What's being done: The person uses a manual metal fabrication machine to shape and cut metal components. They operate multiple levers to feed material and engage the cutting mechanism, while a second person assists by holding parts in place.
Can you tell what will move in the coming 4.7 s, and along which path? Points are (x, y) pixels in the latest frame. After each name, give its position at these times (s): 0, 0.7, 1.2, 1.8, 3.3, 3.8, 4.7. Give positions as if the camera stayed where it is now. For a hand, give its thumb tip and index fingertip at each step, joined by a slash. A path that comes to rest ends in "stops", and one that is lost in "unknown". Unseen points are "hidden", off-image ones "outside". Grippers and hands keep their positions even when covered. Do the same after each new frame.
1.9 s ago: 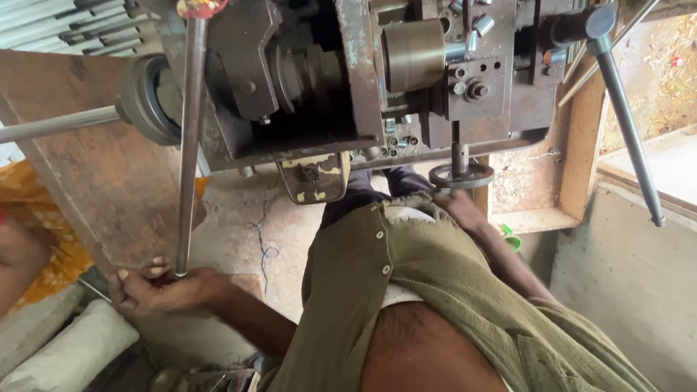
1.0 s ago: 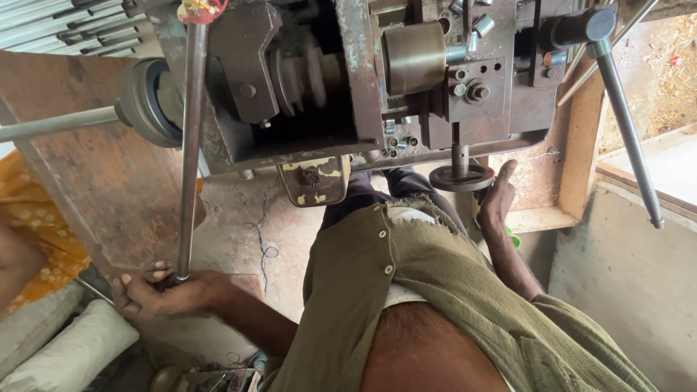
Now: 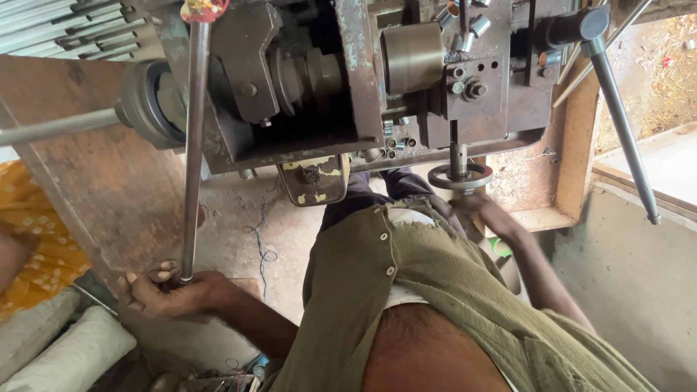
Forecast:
left hand: (139, 280)/(148, 263) (142, 282)/(133, 266) (154, 277)/(135, 271) (144, 283)/(142, 269) (161, 266)/(127, 277) (151, 275)/(130, 275) (152, 267)/(144, 268)
right hand: (462, 202)/(453, 214) (473, 189)/(465, 186) (506, 169)/(473, 172) (502, 168)/(472, 191) (441, 182)/(436, 180) (508, 164)/(473, 183) (474, 197)/(460, 194)

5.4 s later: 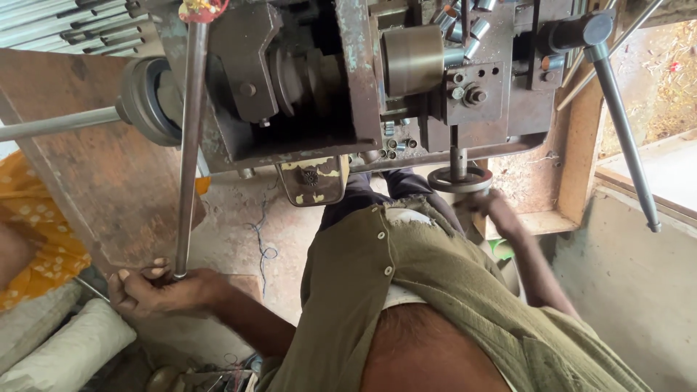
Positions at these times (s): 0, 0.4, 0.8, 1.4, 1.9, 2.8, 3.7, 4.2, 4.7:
left hand: (145, 268)/(138, 262) (134, 279)/(126, 265) (122, 280)/(116, 269) (130, 285)/(124, 269) (159, 266)/(131, 275) (125, 282)/(118, 274) (139, 275)/(133, 268) (142, 279)/(136, 265) (144, 273)/(143, 266)
right hand: (468, 199)/(453, 191) (465, 181)/(449, 185) (510, 171)/(481, 198) (433, 187)/(423, 190) (429, 191)/(425, 180) (474, 187)/(453, 201) (479, 181)/(461, 190) (458, 208)/(448, 206) (431, 198)/(430, 186)

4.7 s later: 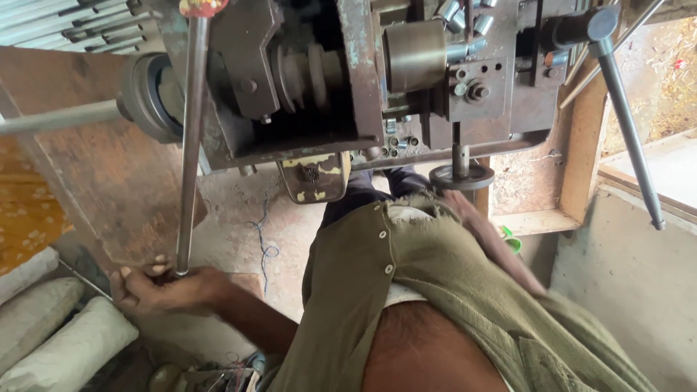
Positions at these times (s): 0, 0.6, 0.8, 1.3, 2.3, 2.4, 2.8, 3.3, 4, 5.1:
left hand: (145, 267)/(144, 260) (127, 281)/(126, 261) (126, 278)/(121, 264) (124, 285)/(122, 267) (167, 267)/(138, 277) (141, 268)/(120, 266) (145, 272)/(136, 260) (125, 280)/(128, 262) (156, 261)/(126, 262) (127, 277)/(123, 261)
right hand: (431, 191)/(430, 178) (502, 171)/(474, 186) (510, 166)/(477, 190) (517, 162)/(486, 190) (442, 173)/(433, 171) (443, 185)/(418, 173) (425, 189)/(425, 178) (511, 165)/(474, 175) (441, 180)/(435, 184) (446, 178)/(447, 174)

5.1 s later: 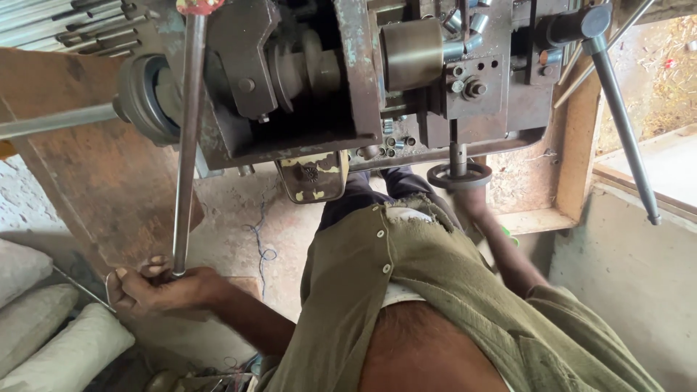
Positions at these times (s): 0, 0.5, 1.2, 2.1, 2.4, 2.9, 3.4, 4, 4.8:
left hand: (125, 281)/(121, 265) (145, 276)/(132, 268) (127, 284)/(123, 266) (139, 271)/(127, 264) (138, 272)/(117, 264) (154, 269)/(144, 264) (148, 272)/(152, 265) (153, 267)/(130, 270) (141, 282)/(137, 267)
right hand: (446, 180)/(446, 176) (510, 167)/(475, 170) (448, 182)/(436, 194) (443, 192)/(441, 189) (444, 178)/(446, 174) (510, 166)/(475, 173) (514, 162)/(475, 173) (480, 191)/(471, 193) (465, 186)/(459, 182)

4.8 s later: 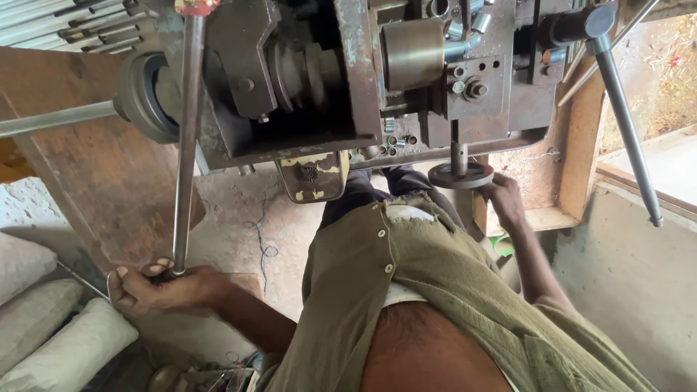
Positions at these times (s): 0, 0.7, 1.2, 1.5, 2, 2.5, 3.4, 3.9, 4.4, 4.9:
left hand: (142, 275)/(138, 261) (142, 276)/(139, 260) (146, 274)/(132, 264) (133, 270)/(146, 254) (157, 263)/(160, 260) (151, 267)/(145, 259) (144, 267)/(141, 259) (148, 264)/(139, 258) (155, 266)/(129, 267) (144, 271)/(140, 260)
right hand: (466, 184)/(459, 180) (513, 165)/(481, 192) (498, 164)/(474, 189) (448, 174)/(446, 181) (446, 173)/(443, 169) (466, 172)/(463, 168) (504, 169)/(476, 173) (471, 195)/(461, 209) (429, 176)/(424, 176) (439, 189)/(435, 189)

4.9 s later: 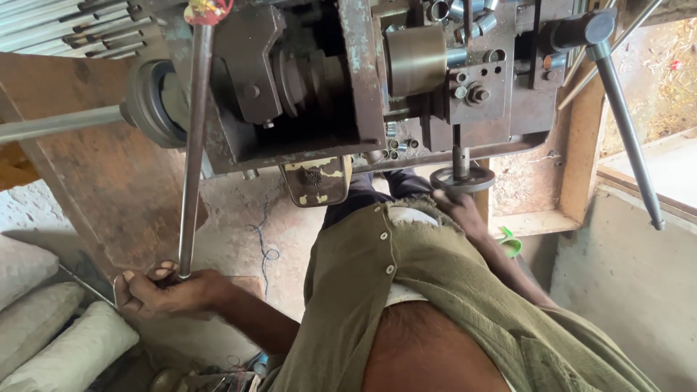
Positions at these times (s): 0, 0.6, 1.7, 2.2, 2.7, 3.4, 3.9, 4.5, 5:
left hand: (148, 277)/(143, 266) (143, 275)/(138, 268) (168, 272)/(145, 277) (144, 276)/(138, 267) (149, 278)/(124, 278) (149, 281)/(124, 279) (165, 273)/(139, 281) (148, 274)/(158, 271) (137, 281)/(141, 268)
right hand: (440, 191)/(436, 192) (513, 168)/(479, 177) (431, 191)/(423, 196) (453, 194)/(447, 187) (498, 173)/(472, 181) (505, 172)/(475, 178) (477, 200)/(465, 200) (428, 187)/(426, 188) (450, 190)/(443, 195)

